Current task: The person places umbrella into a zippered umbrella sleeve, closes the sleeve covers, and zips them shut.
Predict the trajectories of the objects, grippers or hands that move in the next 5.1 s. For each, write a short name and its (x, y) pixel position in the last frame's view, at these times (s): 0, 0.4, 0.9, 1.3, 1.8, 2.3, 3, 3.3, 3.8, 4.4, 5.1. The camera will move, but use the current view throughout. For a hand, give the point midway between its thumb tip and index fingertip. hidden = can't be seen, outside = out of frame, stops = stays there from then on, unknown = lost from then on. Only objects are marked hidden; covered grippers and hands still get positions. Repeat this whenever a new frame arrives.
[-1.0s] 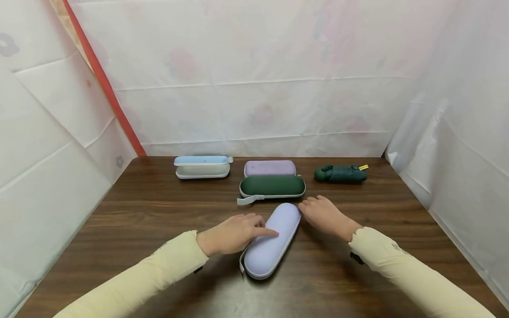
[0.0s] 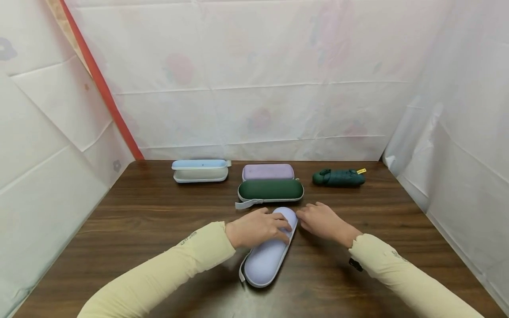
left hand: (274, 243) (274, 242) (273, 244) (270, 240) (267, 238) (260, 243) (267, 245) (264, 243) (261, 241) stops
right hand: (294, 223) (295, 225) (296, 230) (291, 242) (286, 235) (279, 233) (292, 243) (297, 244) (304, 244) (309, 247) (306, 261)

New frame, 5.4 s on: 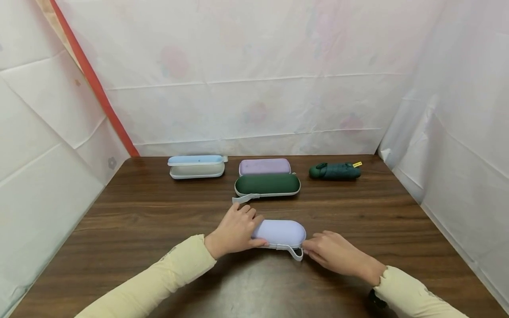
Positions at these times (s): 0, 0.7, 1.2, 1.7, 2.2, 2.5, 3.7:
lavender oval zippered umbrella case: (266, 233) (264, 232) (261, 234) (261, 234) (268, 221) (271, 212) (269, 206)
left hand: (257, 233) (254, 232) (228, 235) (226, 235) (235, 224) (238, 213) (216, 194)
right hand: (300, 257) (291, 257) (292, 238) (288, 233) (292, 219) (293, 210) (293, 201)

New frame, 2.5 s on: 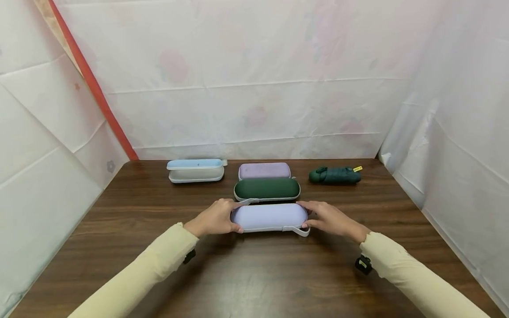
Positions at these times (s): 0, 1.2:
left hand: (237, 218) (215, 198)

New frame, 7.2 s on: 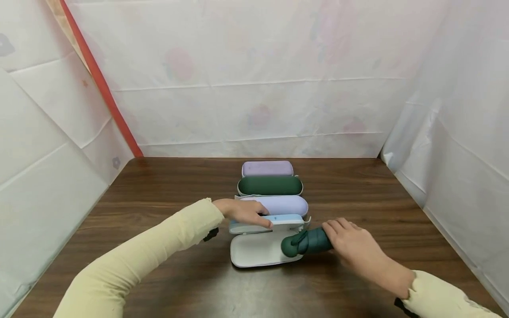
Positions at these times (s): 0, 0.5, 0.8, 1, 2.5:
dark green folded umbrella: (314, 241) (285, 245) (274, 249) (273, 249) (274, 256)
left hand: (266, 226) (267, 229) (268, 229) (269, 229) (274, 240)
right hand: (322, 237) (295, 242) (287, 245) (284, 246) (297, 230)

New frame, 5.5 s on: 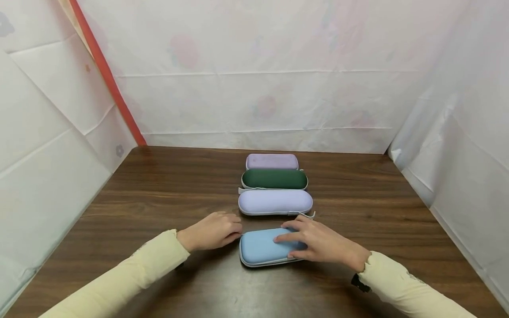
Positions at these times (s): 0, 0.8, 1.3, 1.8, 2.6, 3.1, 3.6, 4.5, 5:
left hand: (230, 237) (226, 252) (229, 254) (238, 256) (238, 251) (244, 255) (245, 256) (241, 252) (238, 249)
right hand: (275, 251) (273, 248) (271, 248) (268, 247) (267, 251) (267, 248) (268, 255) stops

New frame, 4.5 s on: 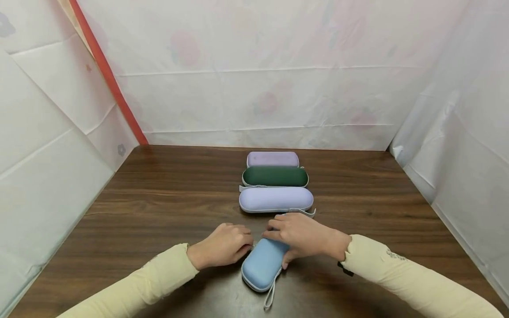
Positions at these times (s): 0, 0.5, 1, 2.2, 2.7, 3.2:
light blue zippered umbrella case: (271, 252) (272, 252) (278, 250) (281, 244) stops
left hand: (242, 249) (239, 246) (234, 243) (229, 244) (228, 249) (230, 259)
right hand: (266, 253) (267, 250) (274, 246) (278, 241) (277, 241) (275, 238)

